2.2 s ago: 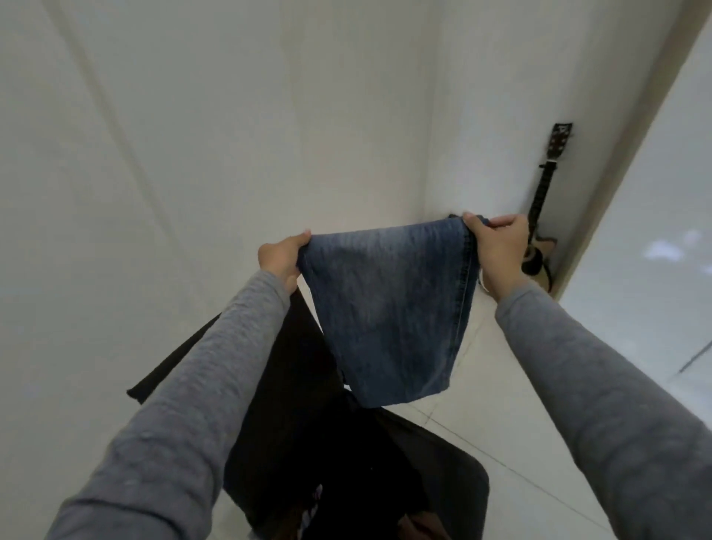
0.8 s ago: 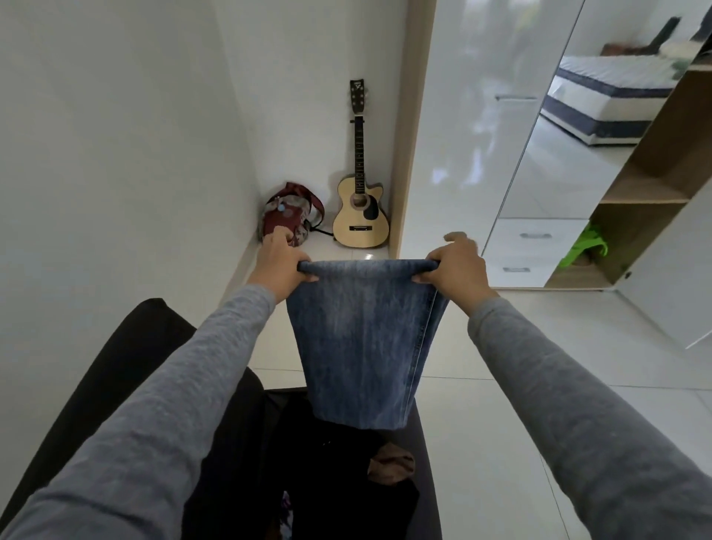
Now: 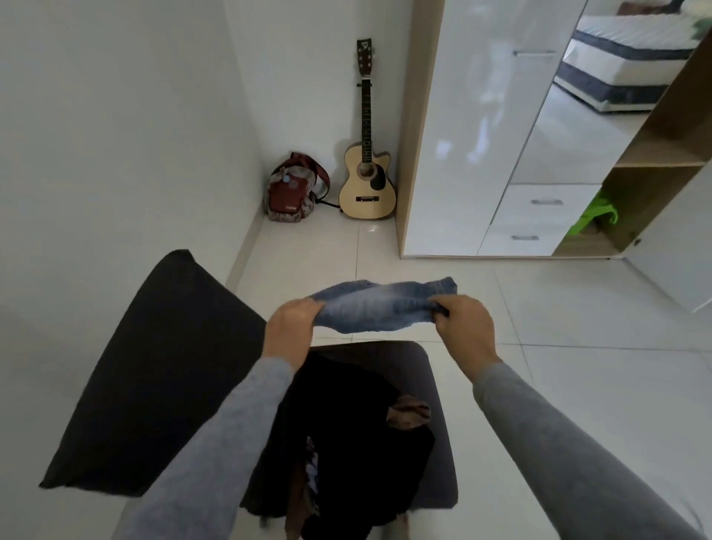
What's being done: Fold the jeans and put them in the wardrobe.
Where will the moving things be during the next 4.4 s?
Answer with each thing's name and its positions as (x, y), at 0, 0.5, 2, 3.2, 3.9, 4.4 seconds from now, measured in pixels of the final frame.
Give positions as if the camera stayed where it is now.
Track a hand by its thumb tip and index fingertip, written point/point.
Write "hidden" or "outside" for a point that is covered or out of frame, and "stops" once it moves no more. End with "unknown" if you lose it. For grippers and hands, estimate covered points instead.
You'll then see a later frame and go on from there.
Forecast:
blue denim jeans: (380, 305) (367, 442) (371, 381) (371, 384) (371, 385) (370, 374)
left hand: (309, 321)/(318, 311) outside (363, 355)/(348, 341) (337, 403)/(314, 398) (325, 401)/(326, 411) (341, 380)/(339, 388)
right hand: (441, 311)/(427, 307) (427, 515)/(421, 512) (378, 350)/(391, 337) (399, 396)/(413, 382) (404, 391)/(410, 417) (398, 370)/(402, 389)

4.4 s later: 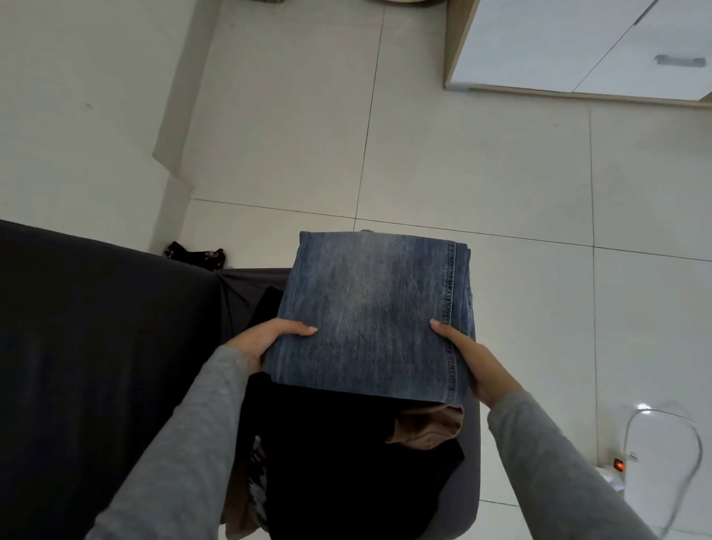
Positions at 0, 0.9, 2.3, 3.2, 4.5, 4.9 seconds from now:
blue denim jeans: (374, 316) hidden hidden hidden outside outside
left hand: (319, 333)/(319, 331) (233, 271)/(319, 286) unknown
right hand: (427, 322)/(428, 337) outside unknown

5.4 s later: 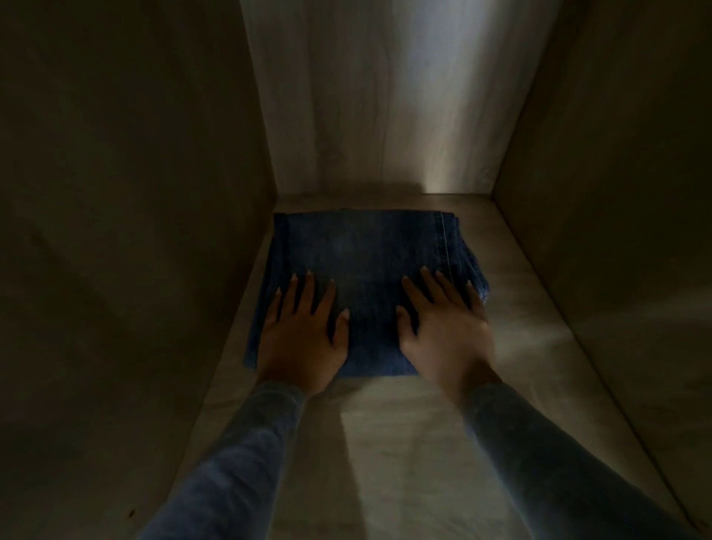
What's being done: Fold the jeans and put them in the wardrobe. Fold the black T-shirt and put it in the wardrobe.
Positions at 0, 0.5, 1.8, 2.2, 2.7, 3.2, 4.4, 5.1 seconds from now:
blue denim jeans: (367, 289) (365, 240) (369, 233) (369, 233) (369, 233) (369, 233) hidden hidden
left hand: (344, 311)/(330, 279) (346, 256)/(334, 230) (336, 297)/(323, 268) (339, 463)/(323, 412) unknown
right hand: (402, 310)/(409, 290) (392, 254)/(397, 227) (390, 306)/(394, 275) (443, 472)/(442, 441) unknown

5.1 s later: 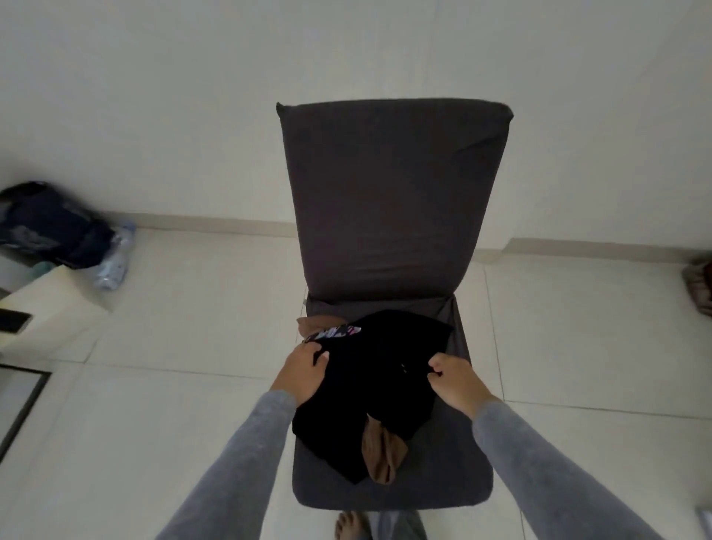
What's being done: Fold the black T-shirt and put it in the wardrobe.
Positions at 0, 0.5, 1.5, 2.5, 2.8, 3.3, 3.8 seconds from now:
black T-shirt with cat print: (367, 384) (379, 393) (367, 331) (252, 238) (272, 278) (210, 152) (76, 143)
left hand: (324, 352)/(321, 347) (368, 341)/(362, 321) (380, 275)/(370, 262) outside outside outside unknown
right hand: (431, 374)/(428, 367) (416, 384)/(435, 379) (434, 230)/(431, 246) outside outside (212, 32)/(268, 46) (266, 166)/(263, 171)

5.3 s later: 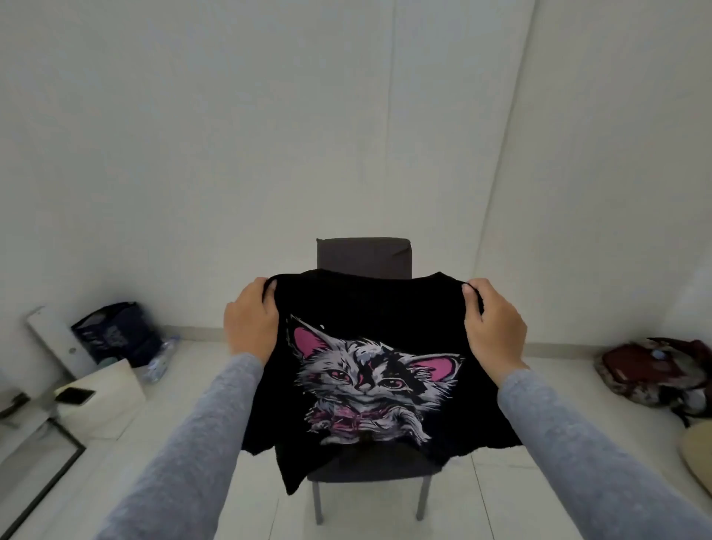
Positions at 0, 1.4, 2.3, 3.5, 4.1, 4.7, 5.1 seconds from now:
black T-shirt with cat print: (376, 373) (367, 388) (368, 396) (368, 395) (366, 400) (366, 417) (361, 411)
left hand: (270, 283)/(270, 295) (309, 346)/(310, 350) (320, 367)/(316, 369) (350, 367)/(348, 364) (333, 375)/(337, 373) (310, 390)/(314, 379) (306, 395)/(308, 397)
right hand: (469, 288)/(465, 297) (424, 335)/(426, 346) (404, 354)/(409, 359) (383, 397)/(393, 403) (342, 444)/(362, 447) (318, 491)/(311, 495) (307, 476)/(308, 471)

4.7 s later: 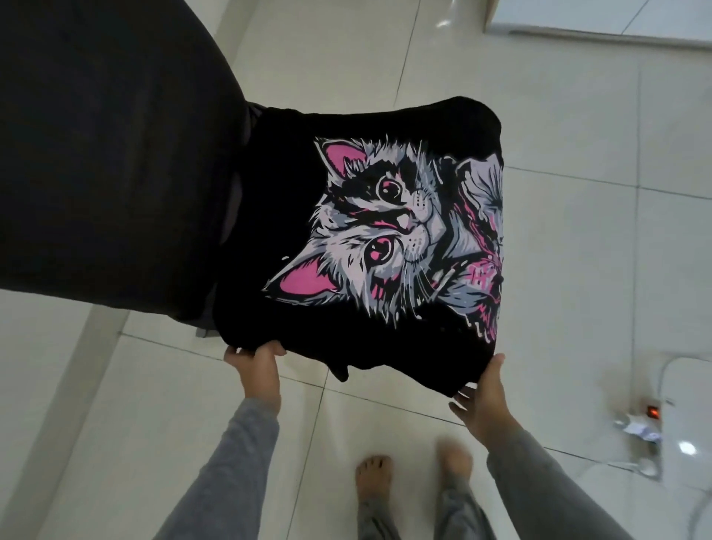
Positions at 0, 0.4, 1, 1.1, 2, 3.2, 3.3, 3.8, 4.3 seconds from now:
black T-shirt with cat print: (373, 239) (368, 243) (369, 269) (367, 268) (390, 199) (371, 197) (367, 199) (355, 204) (361, 204)
left hand: (281, 353)/(246, 340) (290, 363)/(289, 358) (236, 345)/(249, 338) (232, 333)/(240, 326) (258, 173)/(267, 168) (287, 223)/(269, 205) (279, 219)/(254, 203) (318, 202)/(288, 151) (335, 207)/(323, 160)
right hand: (497, 352)/(465, 364) (470, 371)/(465, 369) (520, 380)/(512, 371) (529, 380)/(531, 376) (559, 222)/(574, 217) (344, 208)/(354, 158) (353, 201)/(361, 150) (359, 144)/(361, 150) (369, 141)/(375, 151)

